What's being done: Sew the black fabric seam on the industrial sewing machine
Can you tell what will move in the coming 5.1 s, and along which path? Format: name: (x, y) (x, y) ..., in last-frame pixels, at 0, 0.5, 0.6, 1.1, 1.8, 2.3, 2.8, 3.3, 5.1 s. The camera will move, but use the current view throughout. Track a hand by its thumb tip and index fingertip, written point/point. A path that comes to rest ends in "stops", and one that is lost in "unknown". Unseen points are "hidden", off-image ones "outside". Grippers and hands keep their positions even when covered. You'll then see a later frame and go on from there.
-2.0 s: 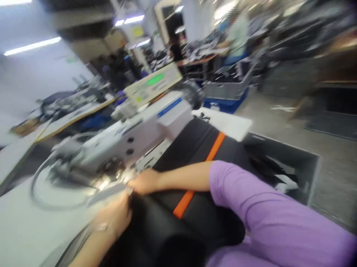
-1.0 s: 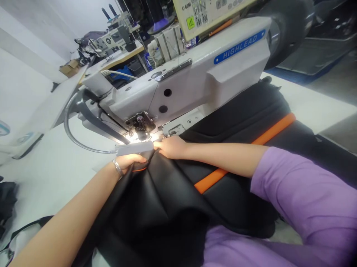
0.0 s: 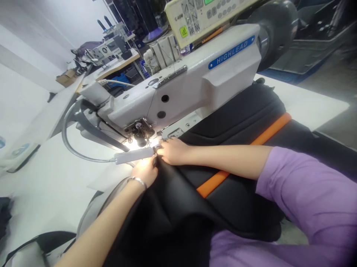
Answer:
black fabric seat cover with orange stripe: (195, 193) (194, 190) (193, 190) (192, 194) (175, 214) (172, 216) (178, 213) (176, 211) (162, 224)
left hand: (152, 167)/(156, 161) (153, 165)/(157, 158) (153, 164)/(157, 157) (155, 162)/(157, 157) (94, 212)/(108, 189) (143, 173)/(149, 161) (151, 160)/(152, 164) (154, 163)/(155, 162) (131, 175)/(137, 170)
right hand: (161, 157)/(161, 153) (161, 156)/(161, 152) (161, 156)/(161, 152) (161, 155)/(160, 152) (162, 162)/(160, 156) (160, 157)/(159, 152) (163, 160)/(162, 160) (163, 159)/(165, 160) (158, 163)/(159, 159)

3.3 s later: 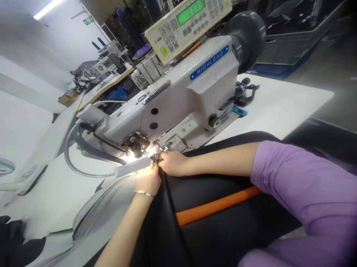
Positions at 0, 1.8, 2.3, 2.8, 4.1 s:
black fabric seat cover with orange stripe: (180, 217) (168, 231) (166, 230) (169, 231) (134, 237)
left hand: (154, 171)/(155, 170) (132, 186)/(138, 180) (148, 181)/(154, 177) (151, 180)/(157, 174) (108, 190)/(117, 176)
right hand: (162, 167)/(165, 167) (157, 171)/(159, 167) (159, 173)/(160, 168) (161, 174)/(161, 171) outside/(178, 246)

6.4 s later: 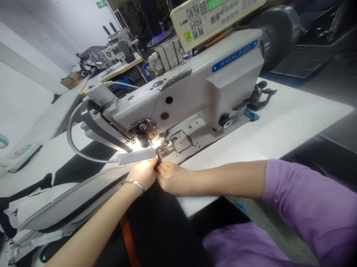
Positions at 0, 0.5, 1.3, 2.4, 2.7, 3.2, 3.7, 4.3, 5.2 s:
black fabric seat cover with orange stripe: (134, 224) (134, 220) (111, 236) (127, 252) (130, 247) (131, 235) (134, 229) (139, 226) (116, 190)
left hand: (150, 168)/(156, 160) (152, 164)/(158, 160) (140, 216)/(147, 218) (147, 206)/(154, 208) (147, 198)/(153, 201) (146, 187)/(155, 189) (150, 179)/(156, 176) (154, 176)/(155, 179) (156, 184)/(156, 177)
right hand: (159, 174)/(158, 171) (157, 172)/(156, 170) (164, 207)/(168, 207) (164, 212)/(164, 210) (163, 208)/(165, 207) (161, 194)/(162, 195) (161, 195)/(162, 194) (163, 196)/(164, 197) (162, 194)/(162, 193)

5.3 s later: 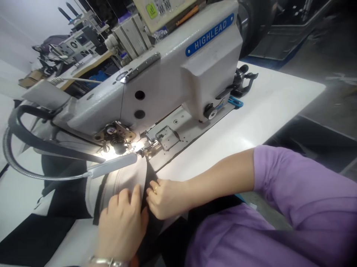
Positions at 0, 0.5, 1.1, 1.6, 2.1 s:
black fabric seat cover with orange stripe: (98, 204) (94, 223) (89, 220) (82, 215) (83, 210)
left hand: (139, 203)/(138, 186) (135, 203)/(148, 190) (137, 190)/(151, 178) (141, 185)/(150, 184) (139, 181)/(146, 180)
right hand: (154, 200)/(155, 199) (156, 203)/(156, 202) (151, 195)/(149, 191) (152, 200)/(152, 198) (151, 195)/(151, 193)

